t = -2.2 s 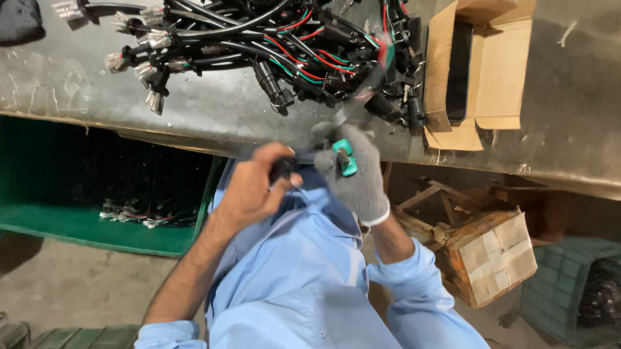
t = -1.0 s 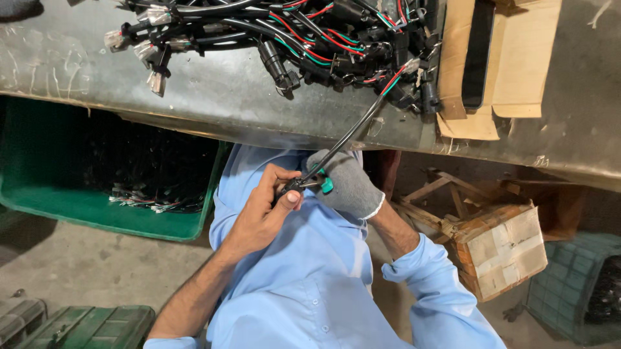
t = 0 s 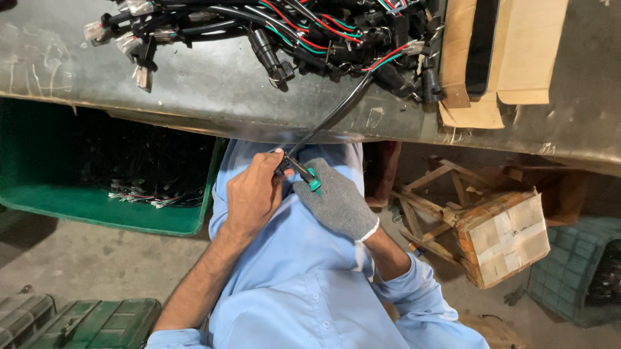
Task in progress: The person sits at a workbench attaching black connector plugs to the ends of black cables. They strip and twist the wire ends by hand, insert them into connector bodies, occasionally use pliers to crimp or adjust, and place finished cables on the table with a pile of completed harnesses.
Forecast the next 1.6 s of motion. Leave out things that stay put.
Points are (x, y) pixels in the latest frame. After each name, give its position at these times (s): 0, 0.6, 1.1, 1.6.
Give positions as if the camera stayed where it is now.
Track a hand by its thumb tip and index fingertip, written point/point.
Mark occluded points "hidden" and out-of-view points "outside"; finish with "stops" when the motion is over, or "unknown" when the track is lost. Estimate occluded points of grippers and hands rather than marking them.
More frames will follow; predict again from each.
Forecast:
black cable harness with plug: (336, 113) (337, 114) (339, 114) (348, 141)
left hand: (287, 172)/(281, 151) (281, 163)/(277, 144) (284, 175)/(282, 158) (282, 178)/(288, 163)

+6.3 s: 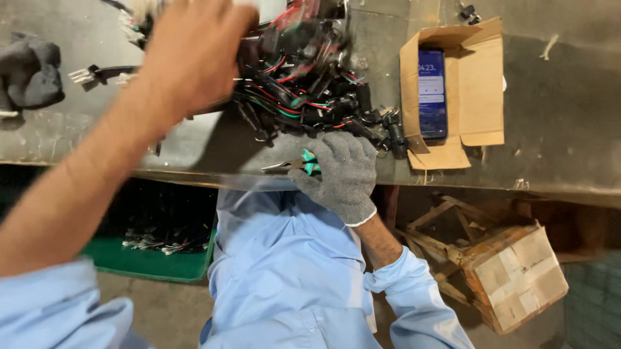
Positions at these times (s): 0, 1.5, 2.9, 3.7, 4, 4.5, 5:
green-handled needle-nose pliers: (305, 164) (298, 152) stops
black cable harness with plug: hidden (260, 104) (269, 224) (256, 217) (227, 211) (331, 169) (342, 175)
bunch of black cable harnesses: hidden (253, 71) (230, 97) stops
right hand: (291, 173)/(311, 146) (315, 137)/(307, 119) (281, 233)/(277, 221) (277, 229)/(276, 216) (269, 224)/(263, 209) (297, 199)/(294, 196) (289, 210)/(285, 203)

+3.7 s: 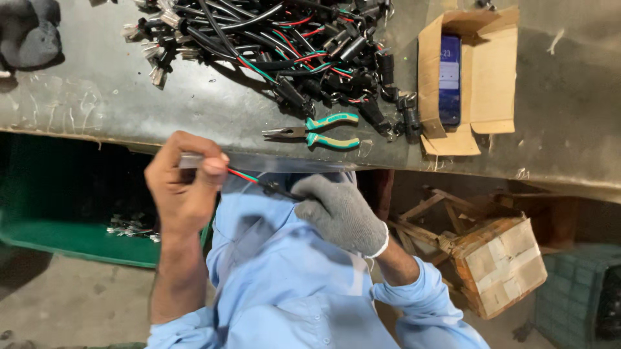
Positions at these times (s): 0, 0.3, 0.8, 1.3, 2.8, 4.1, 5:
green-handled needle-nose pliers: (312, 132) (312, 132) (312, 132) (312, 132) (312, 132) (312, 132) (331, 199)
black cable harness with plug: (283, 193) (254, 186) (353, 149) (364, 155) (380, 184) (341, 153) (321, 136)
left hand: (221, 156)/(216, 156) (175, 172)/(180, 161) (297, 200)/(302, 184) (294, 196)/(293, 183) (294, 193)/(291, 178) (300, 203)/(299, 192) (279, 194)/(261, 167)
right hand: (301, 207)/(299, 193) (293, 201)/(288, 186) (318, 178)/(314, 175) (309, 190)/(305, 181) (312, 190)/(310, 177) (302, 202)/(306, 189) (309, 187)/(325, 178)

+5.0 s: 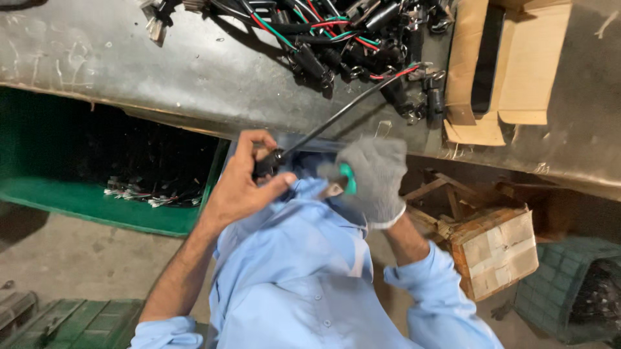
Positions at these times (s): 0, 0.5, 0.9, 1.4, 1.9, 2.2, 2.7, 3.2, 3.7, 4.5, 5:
green-handled needle-nose pliers: (342, 181) (313, 176) (313, 178) (315, 180) (312, 181) (309, 178) (310, 178) (327, 160) (334, 116) (345, 114) (345, 114)
black cable harness with plug: (340, 114) (356, 142) (356, 149) (334, 120) (342, 117) (343, 121) (355, 130) (106, 170) hidden hidden hidden
black cable harness with plug: (250, 12) (250, 12) (250, 12) (250, 12) (250, 12) (250, 12) (250, 12) (250, 12) (250, 12) (338, 152) (321, 166)
left hand: (289, 175)/(272, 144) (296, 192)/(287, 172) (300, 197)/(292, 177) (297, 181)/(282, 161) (295, 172)/(285, 150) (288, 168)/(282, 150) (291, 179)/(289, 163) (216, 160)/(156, 153) (200, 41)/(217, 29) (295, 156)/(302, 138) (267, 155)/(245, 145)
right hand: (321, 169)/(339, 160) (316, 181)/(308, 161) (311, 179)/(309, 165) (304, 190)/(314, 174) (300, 188)/(314, 175) (299, 187)/(307, 169) (297, 187)/(305, 172) (320, 166)/(323, 141) (323, 132)/(339, 101) (351, 166)/(353, 154) (327, 183)/(327, 166)

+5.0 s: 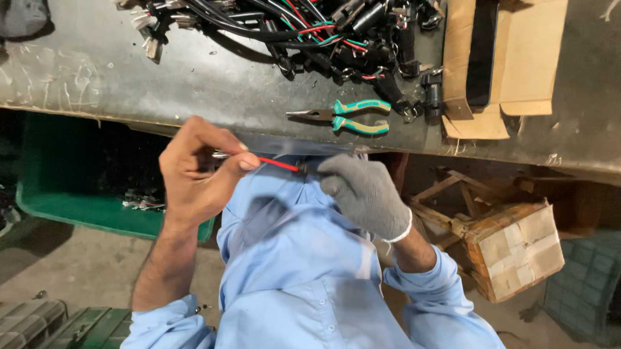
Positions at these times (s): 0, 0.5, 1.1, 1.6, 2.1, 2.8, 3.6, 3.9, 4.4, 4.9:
green-handled needle-nose pliers: (340, 115) (340, 115) (340, 115) (340, 115) (340, 115) (341, 157) (323, 183) (322, 185) (316, 190) (314, 190)
black cable harness with plug: (310, 169) (278, 147) (387, 152) (388, 139) (367, 130) (338, 109) (349, 120) (349, 125) (334, 125) (332, 121)
left hand: (257, 161)/(235, 152) (216, 160)/(210, 115) (303, 184)/(300, 169) (314, 188)/(317, 171) (320, 186)/(321, 170) (294, 181)/(284, 158) (299, 198)/(296, 180) (295, 194)/(295, 177) (298, 187)/(285, 163) (294, 184)/(283, 161)
right hand: (321, 185)/(320, 169) (318, 175)/(314, 170) (316, 180)/(314, 166) (321, 185)/(327, 171) (328, 182)/(333, 170) (326, 147)/(342, 129) (317, 185)/(321, 178) (313, 188)/(313, 176) (306, 199)/(317, 185) (303, 200)/(311, 184)

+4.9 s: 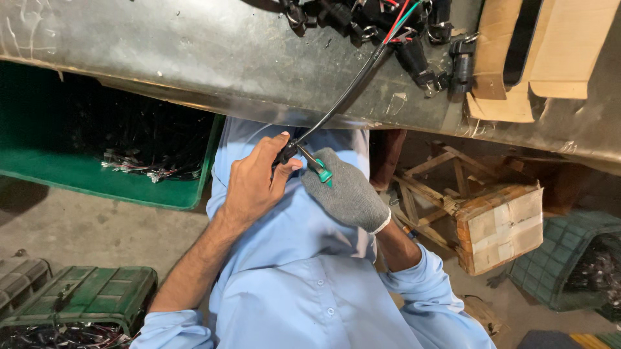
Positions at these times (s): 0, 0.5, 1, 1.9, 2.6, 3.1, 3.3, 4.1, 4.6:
green-handled needle-nose pliers: (318, 168) (316, 165) (311, 158) (306, 162) (339, 80) (357, 79) stops
black cable harness with plug: hidden hidden hidden hidden hidden outside (391, 50) (415, 152) (302, 153)
left hand: (298, 162)/(286, 135) (298, 159)/(288, 132) (297, 155)/(285, 127) (289, 164)/(271, 142) (212, 52)/(208, 23) (305, 43)/(352, 28) (352, 131)/(384, 98) (303, 141)/(307, 145) (258, 150)/(264, 103)
right hand: (306, 179)/(315, 161) (303, 171)/(316, 159) (297, 169)/(310, 155) (290, 174)/(300, 155) (320, 97)/(340, 59) (405, 104)/(437, 67) (359, 119)/(348, 110) (380, 186)/(344, 172) (331, 184)/(319, 173)

